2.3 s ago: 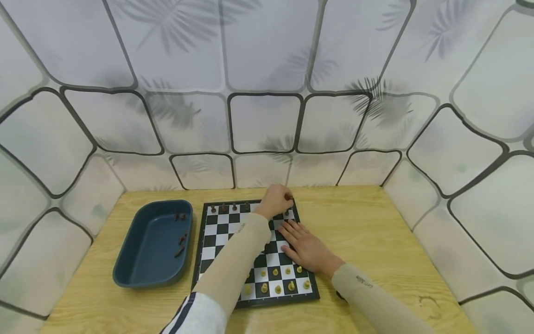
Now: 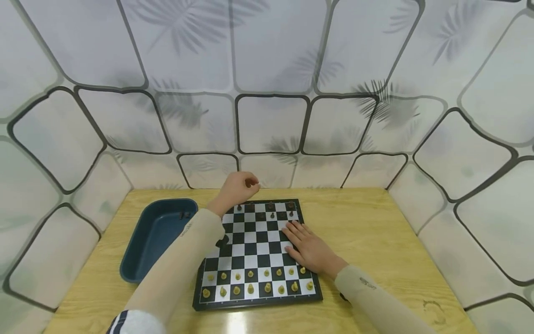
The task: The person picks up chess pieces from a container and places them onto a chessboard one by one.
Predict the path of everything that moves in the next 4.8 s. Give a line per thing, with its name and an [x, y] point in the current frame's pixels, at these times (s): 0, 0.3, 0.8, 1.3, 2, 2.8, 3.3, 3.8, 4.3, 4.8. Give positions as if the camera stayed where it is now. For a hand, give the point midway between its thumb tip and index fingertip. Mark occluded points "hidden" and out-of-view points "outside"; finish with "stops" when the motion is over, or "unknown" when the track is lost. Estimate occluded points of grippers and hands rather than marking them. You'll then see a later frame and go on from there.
dark brown chess pawn: [182, 215] [182, 215] [182, 215] [182, 215] [182, 215] [180, 215] [180, 215] [177, 214] [174, 201] [187, 195]
left hand: [259, 185] [231, 187] [188, 193] [180, 205] [181, 213] [180, 215] [181, 216] [178, 216] [179, 200] [191, 196]

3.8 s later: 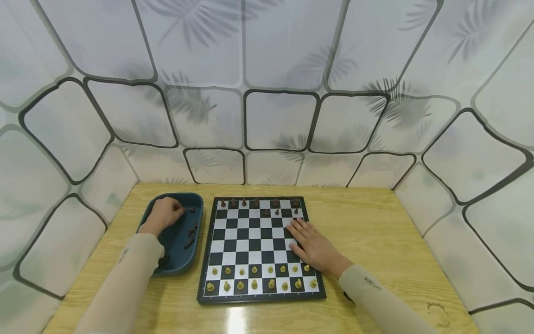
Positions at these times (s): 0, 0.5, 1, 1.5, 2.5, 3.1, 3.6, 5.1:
dark brown chess pawn: [183, 209] [180, 195] [193, 190] [203, 188] [227, 192] [245, 197] [252, 204] [255, 210]
left hand: [183, 210] [185, 194] [197, 191] [207, 190] [231, 193] [249, 200] [255, 208] [257, 210]

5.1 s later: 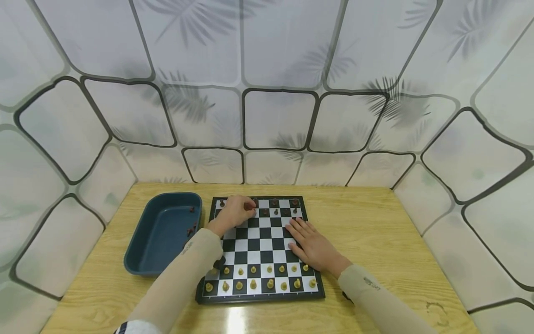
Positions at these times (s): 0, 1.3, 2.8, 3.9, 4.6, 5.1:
left hand: [256, 210] [205, 198] [191, 226] [191, 230] [191, 226] [188, 226]

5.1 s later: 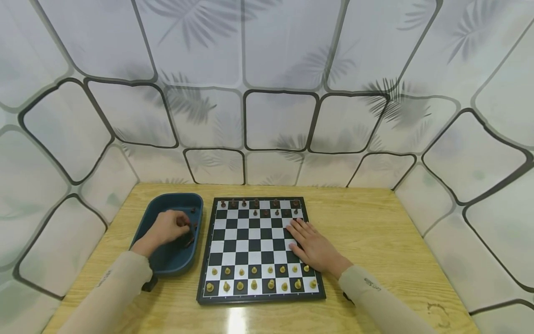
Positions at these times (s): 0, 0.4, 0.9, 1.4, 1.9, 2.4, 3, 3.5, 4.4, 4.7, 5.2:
dark brown chess pawn: [188, 225] [184, 219] [185, 209] [192, 204] [202, 202] [216, 203] [228, 205] [235, 207] [244, 210] stops
left hand: [189, 226] [188, 220] [189, 209] [196, 206] [207, 203] [219, 204] [231, 207] [238, 209] [246, 211] stops

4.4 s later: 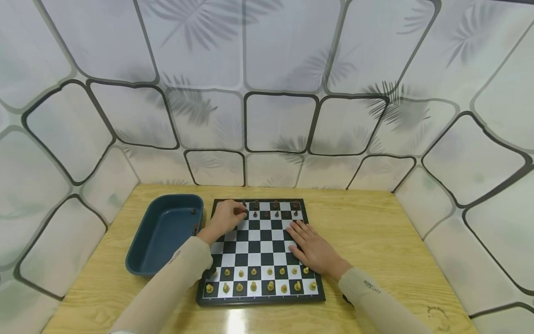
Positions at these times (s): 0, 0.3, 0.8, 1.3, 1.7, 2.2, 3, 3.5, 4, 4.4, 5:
left hand: [246, 212] [247, 213] [248, 214] [246, 211] [231, 200] [204, 199] [195, 220] [196, 230] stops

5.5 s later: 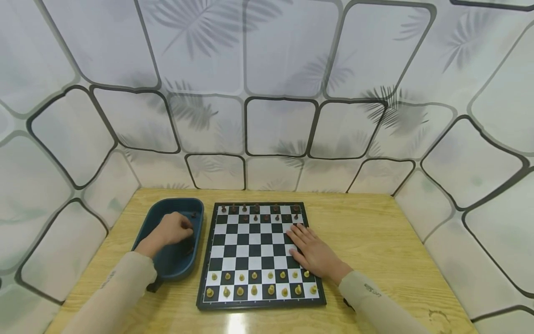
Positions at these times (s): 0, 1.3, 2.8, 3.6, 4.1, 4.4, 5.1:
dark brown chess piece: [189, 227] [204, 201] [272, 193] [285, 200] [285, 204] stops
left hand: [192, 230] [210, 202] [277, 196] [289, 203] [288, 208] stops

